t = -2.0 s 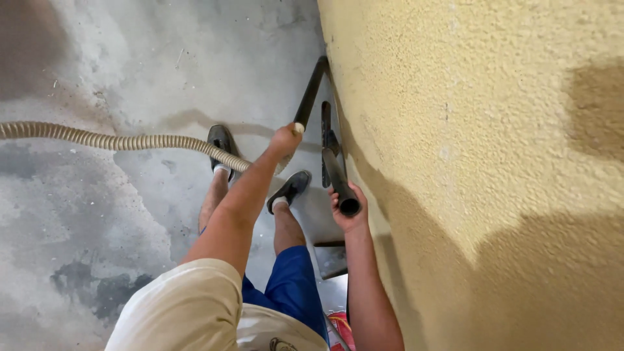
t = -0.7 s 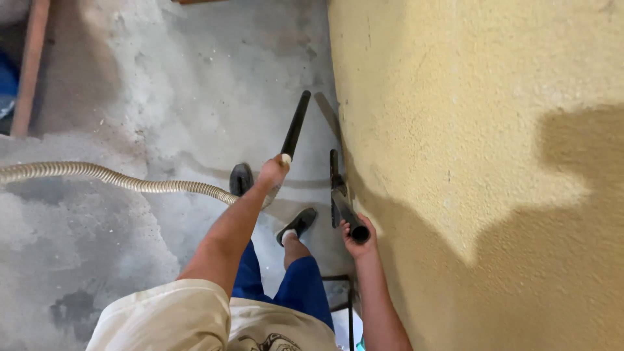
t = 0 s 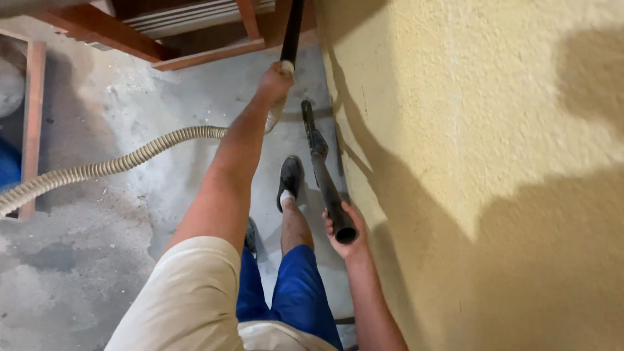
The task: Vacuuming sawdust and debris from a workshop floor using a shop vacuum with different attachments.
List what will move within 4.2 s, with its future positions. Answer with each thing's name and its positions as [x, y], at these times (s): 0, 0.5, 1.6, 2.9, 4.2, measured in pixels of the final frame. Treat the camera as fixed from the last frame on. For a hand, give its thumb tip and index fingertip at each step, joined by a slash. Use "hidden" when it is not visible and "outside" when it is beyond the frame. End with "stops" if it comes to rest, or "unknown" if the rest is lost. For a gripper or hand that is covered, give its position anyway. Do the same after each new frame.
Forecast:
black vacuum wand with white cuff: [293, 32] [293, 9] [312, 85] [286, 121] outside
black floor nozzle with extension tube: [319, 156] [325, 136] [328, 159] [330, 166] [249, 229]
beige corrugated vacuum hose: [141, 154] [155, 128] [143, 187] [109, 177] outside
left hand: [292, 77]/[284, 65] [292, 37]/[297, 37] [302, 116]/[298, 113] [277, 160]/[272, 152] outside
right hand: [344, 204]/[329, 209] [344, 192]/[336, 198] [346, 205]/[334, 213] [344, 200]/[335, 210] [188, 286]/[199, 275]

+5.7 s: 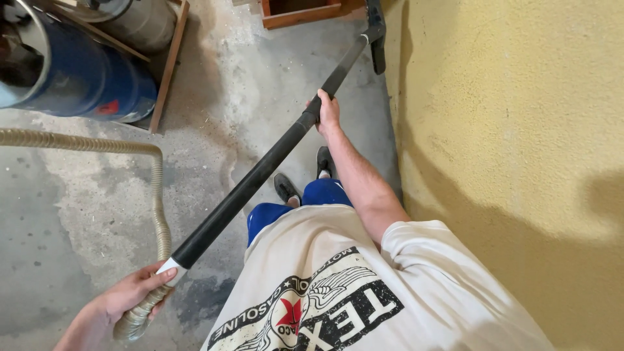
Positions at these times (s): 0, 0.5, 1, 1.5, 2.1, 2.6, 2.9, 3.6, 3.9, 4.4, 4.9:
black vacuum wand with white cuff: [244, 192] [260, 194] [256, 184] [258, 177] [201, 144] [2, 122] outside outside outside outside outside
black floor nozzle with extension tube: [364, 41] [369, 45] [365, 40] [362, 37] [310, 97] [74, 121] outside outside outside outside outside
beige corrugated vacuum hose: [151, 150] [177, 152] [165, 156] [155, 132] outside outside outside outside outside outside outside
shop vacuum cart with blue drum and cyclone separator: [88, 54] [88, 54] [88, 54] [88, 54] [88, 54] [88, 54] [88, 54] [88, 54] [113, 42] [67, 19] outside
left hand: [176, 272]/[179, 279] [217, 281]/[208, 280] [208, 260]/[197, 260] [203, 253]/[200, 250] [132, 158]/[87, 193] outside outside outside outside outside outside
right hand: [319, 89]/[319, 95] [316, 96]/[319, 100] [306, 99]/[307, 105] [306, 99]/[307, 105] [264, 104]/[264, 113] [209, 92]/[217, 98] [165, 25]/[172, 25] outside outside/[92, 3] outside outside

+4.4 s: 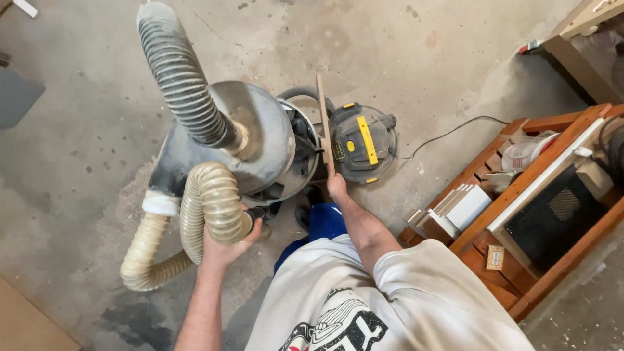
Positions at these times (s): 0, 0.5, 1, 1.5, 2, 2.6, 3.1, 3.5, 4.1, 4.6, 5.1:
black vacuum wand with white cuff: [251, 216] [274, 74] outside outside outside outside outside outside [262, 143] [315, 220] [379, 285]
black floor nozzle with extension tube: [291, 149] [284, 96] outside outside outside outside outside outside [281, 228] [376, 294] [418, 319]
beige corrugated vacuum hose: [205, 210] [228, 24] outside outside outside outside outside outside [239, 68] [254, 129] [318, 152]
shop vacuum cart with blue drum and cyclone separator: [307, 146] [318, 66] [317, 6] outside outside stops
left hand: [255, 220]/[239, 205] [282, 79]/[268, 56] outside outside outside outside outside outside [215, 74]/[252, 81] [266, 182]/[282, 181] [341, 269]/[352, 258]
right hand: [325, 159]/[328, 179] [340, 71]/[344, 94] outside/[347, 27] outside outside outside outside outside [282, 133]/[276, 141] [319, 208]/[314, 212] [374, 270]/[369, 270]

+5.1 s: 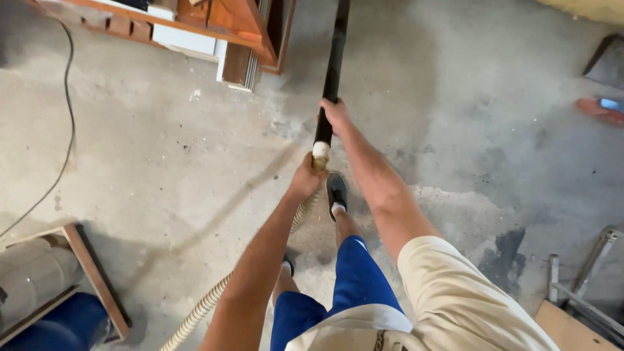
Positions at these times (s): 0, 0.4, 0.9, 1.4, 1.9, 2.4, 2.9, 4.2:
black vacuum wand with white cuff: [330, 93] [329, 67] [321, 107] [307, 188] [271, 286] [264, 246] [241, 261] [213, 294]
black floor nozzle with extension tube: [342, 15] [336, 28] [329, 42] [321, 70] [286, 165] [266, 139] [241, 159] [196, 186]
beige corrugated vacuum hose: [203, 307] [210, 244] [213, 271] [174, 327] outside outside [93, 350] [62, 341]
left hand: [330, 170]/[314, 152] [326, 124]/[321, 114] [321, 177]/[313, 166] [305, 259]/[297, 245] outside [265, 322]/[255, 321] [236, 333]/[230, 328] outside
right hand: [319, 102]/[325, 103] [321, 67]/[326, 70] [311, 115]/[320, 118] [293, 193]/[306, 192] [263, 291]/[277, 285] [256, 253]/[269, 249] [235, 267]/[252, 259] [207, 302]/[229, 289]

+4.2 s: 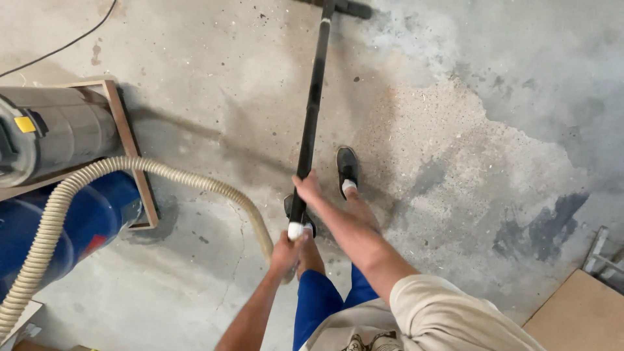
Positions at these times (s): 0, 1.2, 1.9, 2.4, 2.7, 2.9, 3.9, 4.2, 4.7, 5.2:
black vacuum wand with white cuff: [305, 166] [279, 223] [293, 183] [300, 222] [367, 150] [397, 133] [303, 228] [248, 258] [291, 239] [419, 190]
black floor nozzle with extension tube: [328, 15] [292, 71] [338, 60] [366, 102] [438, 48] [448, 64] [403, 151] [347, 175] [390, 176] [483, 154]
beige corrugated vacuum hose: [141, 165] [124, 221] [142, 284] [113, 269] [184, 306] [213, 299] [156, 325] [112, 319] [121, 303] [223, 278]
left hand: [311, 235]/[298, 240] [285, 295]/[274, 290] [277, 253]/[269, 243] [274, 295]/[266, 285] [347, 221]/[335, 205] [379, 209]/[362, 190] [268, 301]/[259, 280] [182, 335]/[191, 323] [248, 306]/[241, 284] [389, 244]/[376, 224]
right hand: [293, 175]/[311, 172] [268, 242]/[291, 228] [277, 200]/[292, 196] [287, 239]/[300, 235] [349, 158]/[360, 159] [376, 142]/[384, 144] [282, 231]/[301, 230] [226, 269]/[254, 264] [273, 239]/[287, 239] [398, 189]/[403, 193]

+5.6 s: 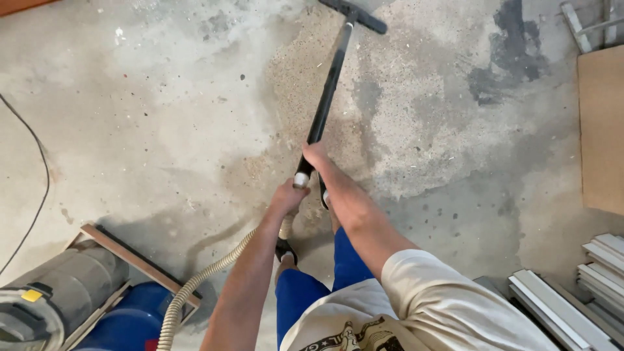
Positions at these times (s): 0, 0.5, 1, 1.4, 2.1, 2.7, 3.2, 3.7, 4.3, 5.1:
black vacuum wand with white cuff: [317, 129] [259, 215] [241, 211] [313, 136] [359, 136] [230, 238] [215, 248] [327, 150] [423, 74] [296, 213]
black floor nozzle with extension tube: [350, 21] [306, 106] [296, 115] [361, 53] [424, 53] [302, 145] [287, 150] [393, 73] [384, 97] [373, 127]
beige corrugated vacuum hose: [195, 282] outside [187, 331] [175, 291] [220, 290] [162, 334] outside [270, 247] [378, 138] [233, 305]
left hand: [313, 189]/[299, 184] [243, 276]/[233, 267] [221, 276]/[214, 262] [300, 195]/[289, 183] [342, 192]/[332, 181] [195, 306]/[191, 289] [179, 321]/[175, 301] [310, 206]/[297, 195] [416, 106]/[411, 103] [266, 270]/[260, 255]
right hand: [302, 141]/[315, 143] [243, 222]/[261, 221] [225, 219]/[242, 220] [295, 143]/[305, 151] [337, 142]/[346, 150] [208, 245]/[231, 247] [199, 253]/[216, 255] [311, 153]/[319, 162] [413, 73]/[409, 79] [274, 224]/[290, 224]

